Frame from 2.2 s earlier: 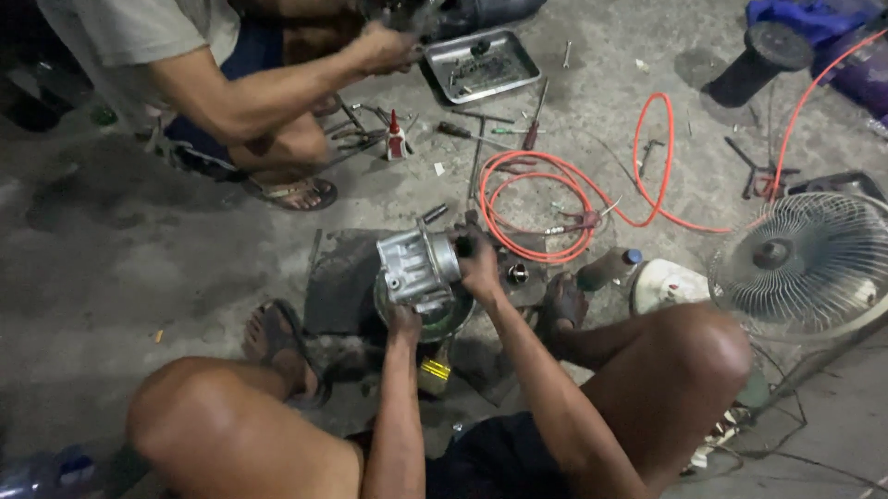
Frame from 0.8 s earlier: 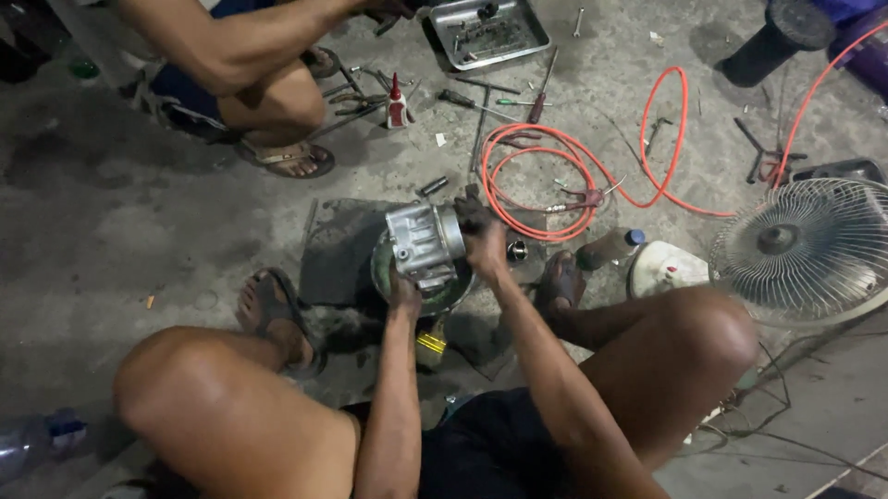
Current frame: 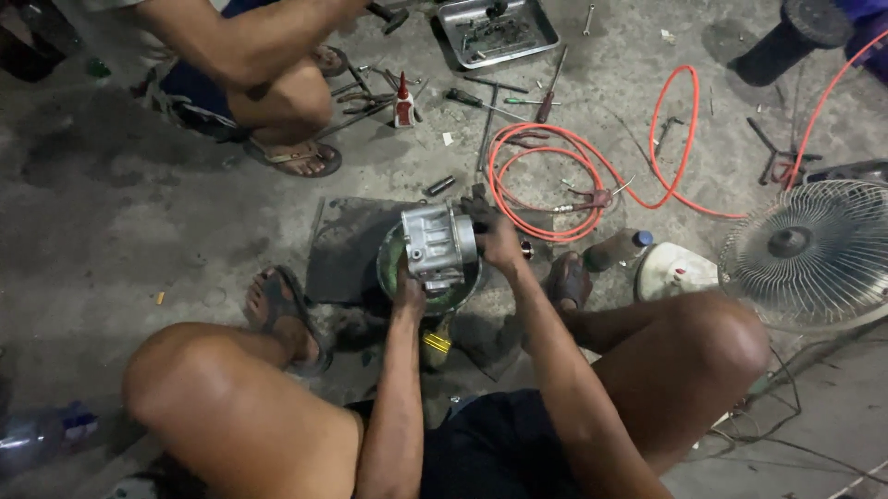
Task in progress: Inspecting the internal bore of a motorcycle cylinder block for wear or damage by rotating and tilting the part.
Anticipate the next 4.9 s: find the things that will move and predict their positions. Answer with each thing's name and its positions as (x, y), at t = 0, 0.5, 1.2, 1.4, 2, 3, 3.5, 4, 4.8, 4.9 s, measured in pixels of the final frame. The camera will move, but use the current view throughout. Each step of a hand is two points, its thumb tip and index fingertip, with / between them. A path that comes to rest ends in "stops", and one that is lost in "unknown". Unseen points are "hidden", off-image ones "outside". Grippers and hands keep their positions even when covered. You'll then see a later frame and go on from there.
silver motorcycle cylinder block: (437, 243) (430, 239) (407, 235) (407, 236) (424, 243) (437, 248) (438, 242) (395, 235) (430, 231) (431, 229)
left hand: (400, 243)/(414, 242) (405, 242)/(414, 237) (411, 246)/(411, 236) (414, 248)/(412, 236) (424, 250)/(413, 229) (434, 268)/(420, 246) (442, 278)/(422, 254) (422, 275)/(414, 264) (427, 245)/(423, 226) (428, 244)/(424, 225)
right hand: (459, 235)/(459, 224) (475, 217)/(481, 215) (481, 215)/(484, 202) (459, 240)/(460, 225) (466, 254)/(468, 258) (473, 243)/(467, 235) (470, 235)/(467, 217) (500, 195)/(507, 194) (472, 236)/(468, 233) (465, 227)/(460, 219)

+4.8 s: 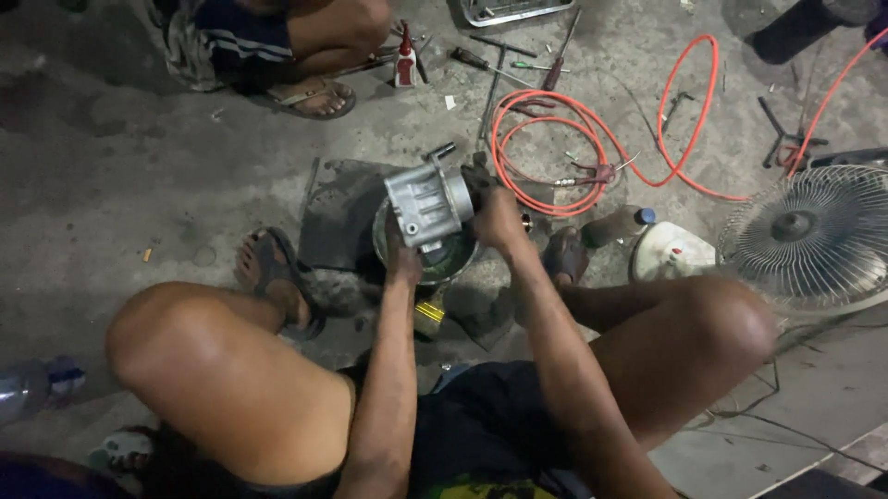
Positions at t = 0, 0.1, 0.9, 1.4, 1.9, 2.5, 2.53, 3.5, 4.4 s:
silver motorcycle cylinder block: (427, 202) (428, 201) (409, 202) (406, 203) (418, 195) (418, 194) (418, 194) (426, 197) (434, 202)
left hand: (424, 218)/(419, 196) (425, 217)/(421, 196) (419, 216)/(416, 199) (415, 218)/(412, 203) (415, 215)/(414, 200) (417, 217)/(416, 205) (417, 217)/(417, 205) (423, 223)/(423, 216) (432, 238)/(412, 203)
right hand: (471, 209)/(467, 205) (465, 199)/(460, 190) (506, 168)/(510, 160) (499, 168)/(500, 175) (483, 174)/(482, 172) (472, 198)/(475, 190) (471, 199)/(475, 192) (457, 189)/(464, 181) (465, 190)/(467, 188)

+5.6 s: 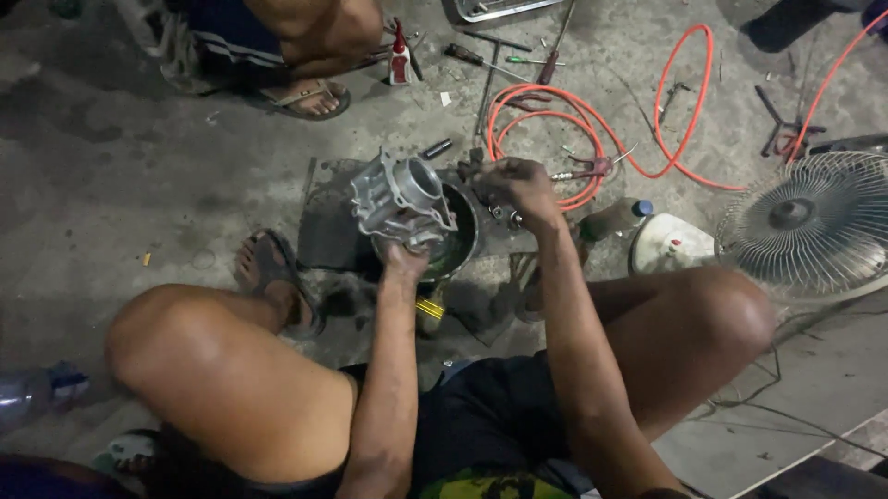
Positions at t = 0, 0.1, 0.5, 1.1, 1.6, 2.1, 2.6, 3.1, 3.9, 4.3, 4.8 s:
silver motorcycle cylinder block: (401, 200) (400, 200) (399, 201) (397, 200) (404, 199) (451, 221) (460, 222) (450, 214) (439, 198) (441, 189) (435, 188)
left hand: (427, 232)/(430, 228) (426, 230)/(429, 228) (421, 224)/(428, 226) (411, 213)/(427, 219) (400, 208)/(412, 217) (453, 252)/(443, 245) (458, 235)/(452, 218) (406, 187)/(408, 191) (386, 192)/(423, 194) (393, 194)/(426, 188) (390, 191)/(414, 194)
right hand: (482, 182)/(486, 172) (475, 191)/(479, 183) (486, 176)/(489, 168) (483, 167)/(485, 168) (479, 191)/(475, 191) (494, 178)/(492, 181) (510, 171)/(508, 172) (512, 150)/(504, 158) (516, 156)/(509, 164) (501, 176)/(514, 169) (456, 187)/(469, 175)

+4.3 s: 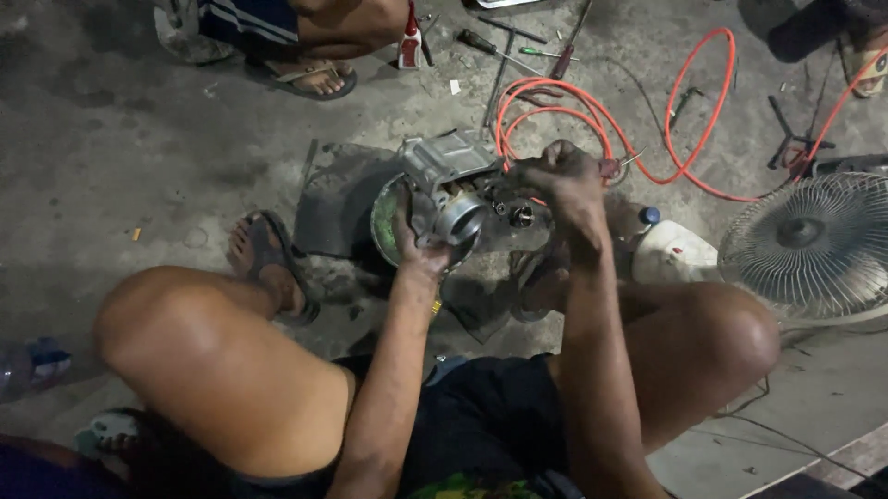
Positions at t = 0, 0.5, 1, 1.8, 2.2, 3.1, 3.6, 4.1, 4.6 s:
left hand: (400, 187)/(434, 182) (397, 183)/(421, 188) stops
right hand: (516, 176)/(530, 169) (467, 183)/(480, 172) (479, 189)/(479, 183) (469, 196)/(470, 193) (471, 184)/(474, 185) (465, 190)/(467, 181) (471, 191)/(469, 185) (467, 188)/(468, 181) (464, 188)/(461, 177)

